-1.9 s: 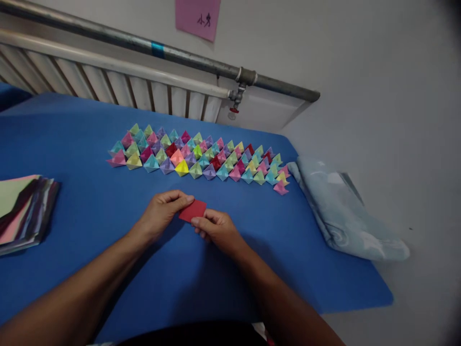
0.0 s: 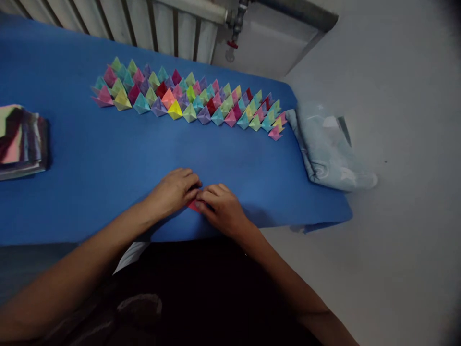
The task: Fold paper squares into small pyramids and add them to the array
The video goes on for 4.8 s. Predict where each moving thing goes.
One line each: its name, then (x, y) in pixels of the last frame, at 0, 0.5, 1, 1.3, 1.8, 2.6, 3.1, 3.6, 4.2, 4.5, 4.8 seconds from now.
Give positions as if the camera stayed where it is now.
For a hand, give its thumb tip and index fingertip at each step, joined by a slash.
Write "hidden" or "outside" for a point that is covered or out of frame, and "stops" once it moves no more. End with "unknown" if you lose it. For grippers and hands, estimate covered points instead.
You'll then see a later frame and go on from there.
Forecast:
left hand: (198, 187)/(199, 187) (189, 206)/(198, 205) (189, 205)/(196, 205) (189, 205)/(195, 205) (190, 204)/(196, 202) (192, 204)/(196, 205) (193, 203)/(202, 197) (196, 198)/(201, 195) (197, 188)/(195, 196) (196, 188)/(193, 195) (197, 188)/(190, 195)
right hand: (198, 200)/(196, 204) (201, 205)/(196, 203) (204, 208)/(201, 205) (204, 206)/(201, 204) (206, 203)/(201, 200) (206, 202)/(200, 201) (208, 199)/(204, 199) (208, 196)/(205, 198) (204, 191)/(207, 197) stops

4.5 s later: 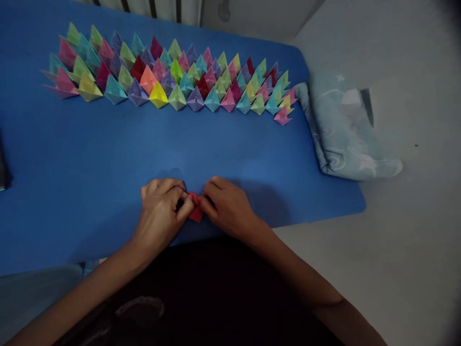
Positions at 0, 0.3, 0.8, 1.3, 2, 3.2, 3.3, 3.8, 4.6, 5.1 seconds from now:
red origami paper: (195, 208) (194, 207) (197, 208) (196, 209) (189, 209) (196, 209) (194, 210) (188, 218) (189, 203) (190, 205)
left hand: (191, 194)/(188, 202) (191, 195)/(184, 202) (190, 197)/(193, 194) (191, 199)/(192, 196) (168, 216)/(181, 209) (194, 200)/(192, 204) (194, 198)/(198, 198) (181, 209)/(185, 207) (189, 205)/(185, 202) (190, 210)/(185, 209)
right hand: (198, 194)/(204, 202) (198, 194)/(203, 200) (209, 194)/(210, 199) (206, 195)/(206, 198) (194, 201)/(191, 204) (209, 197)/(209, 198) (211, 198)/(210, 198) (218, 196)/(218, 197) (191, 213)/(193, 212) (193, 214)/(194, 212)

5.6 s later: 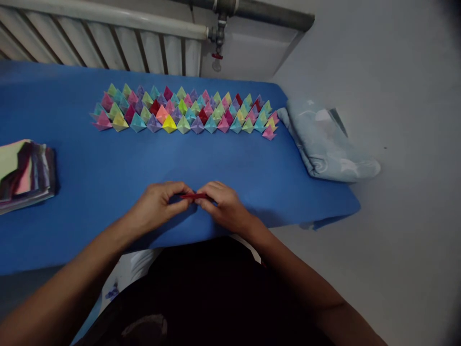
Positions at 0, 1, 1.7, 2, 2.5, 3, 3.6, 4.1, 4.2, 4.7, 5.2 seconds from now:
red origami paper: (193, 197) (195, 207) (196, 209) (197, 207) (198, 205) stops
left hand: (192, 198)/(194, 201) (186, 215)/(192, 211) (188, 214)/(196, 214) (190, 212)/(195, 213) (190, 212)/(200, 203) (193, 202)/(195, 205) (195, 199)/(192, 204) (193, 200)/(189, 204) (192, 200)/(188, 204) stops
right hand: (199, 198)/(198, 202) (204, 212)/(199, 212) (204, 213)/(196, 211) (206, 211)/(202, 210) (204, 208)/(203, 209) (201, 203)/(206, 208) stops

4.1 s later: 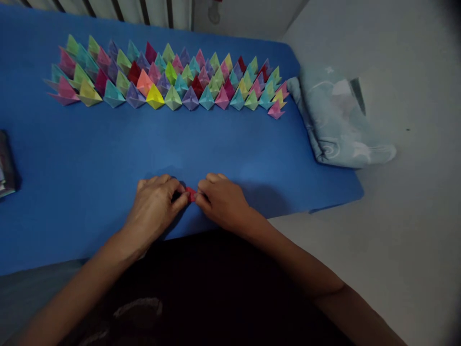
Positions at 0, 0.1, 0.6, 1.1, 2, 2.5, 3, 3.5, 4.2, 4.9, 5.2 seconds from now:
red origami paper: (191, 194) (190, 195) (190, 196) (189, 196) (191, 195) (183, 198) (182, 200) (182, 201) (186, 198) (190, 197) (191, 196)
left hand: (187, 191)/(183, 195) (186, 191)/(182, 195) (184, 190)/(181, 194) (184, 189)/(179, 194) (185, 191)/(179, 192) (178, 193)/(178, 192) (169, 216)/(180, 202) (169, 217)/(180, 202) (173, 216)/(183, 202) (191, 217)/(192, 201) (187, 205)/(188, 199)
right hand: (197, 191)/(201, 197) (198, 191)/(201, 197) (199, 188)/(201, 194) (197, 191)/(201, 198) (203, 192)/(204, 196) (189, 194)/(187, 197) (185, 198)/(186, 199) (184, 197)/(185, 198) (199, 197)/(203, 196) (205, 195)/(209, 196) (204, 194)/(209, 193)

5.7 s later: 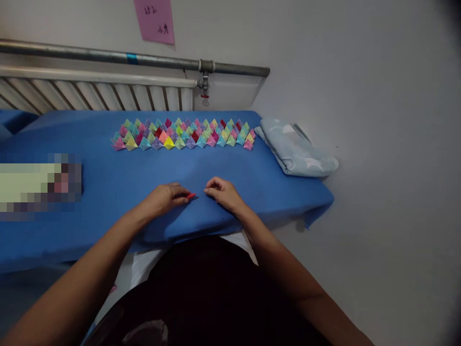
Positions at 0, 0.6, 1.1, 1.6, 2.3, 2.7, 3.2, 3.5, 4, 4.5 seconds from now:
red origami paper: (190, 196) (187, 190) (191, 195) (185, 195) (187, 204) (188, 204) (187, 207) (190, 206) (188, 205) (191, 210)
left hand: (189, 199)/(192, 197) (185, 192)/(189, 192) (190, 194)/(191, 191) (188, 201)/(183, 189) (192, 211)/(189, 199) (192, 211)/(188, 203) (188, 205)/(186, 211) (192, 206)/(189, 208) (194, 213)/(187, 219) (194, 215)/(188, 226)
right hand: (204, 190)/(207, 189) (190, 192)/(193, 191) (195, 194)/(189, 192) (195, 198)/(189, 195) (190, 200)/(191, 204) (188, 206)/(192, 212) (188, 210)/(192, 217) (192, 207)/(197, 216) (190, 207)/(194, 214) (192, 203)/(197, 213)

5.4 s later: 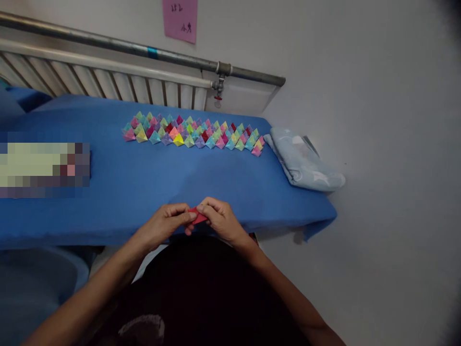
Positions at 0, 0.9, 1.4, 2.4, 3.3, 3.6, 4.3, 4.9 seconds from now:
red origami paper: (197, 215) (197, 208) (196, 206) (195, 211) stops
left hand: (198, 212)/(193, 225) (197, 207)/(192, 220) (194, 203)/(189, 214) (190, 214)/(196, 213) (194, 215)/(196, 215) (193, 214)/(195, 214) (194, 208)/(191, 210) (192, 206)/(188, 211)
right hand: (198, 205)/(200, 216) (195, 215)/(198, 218) (194, 210)/(198, 216) (200, 216)/(193, 217) (198, 214)/(195, 214) (199, 214)/(196, 213) (201, 208)/(199, 212) (202, 206)/(203, 213)

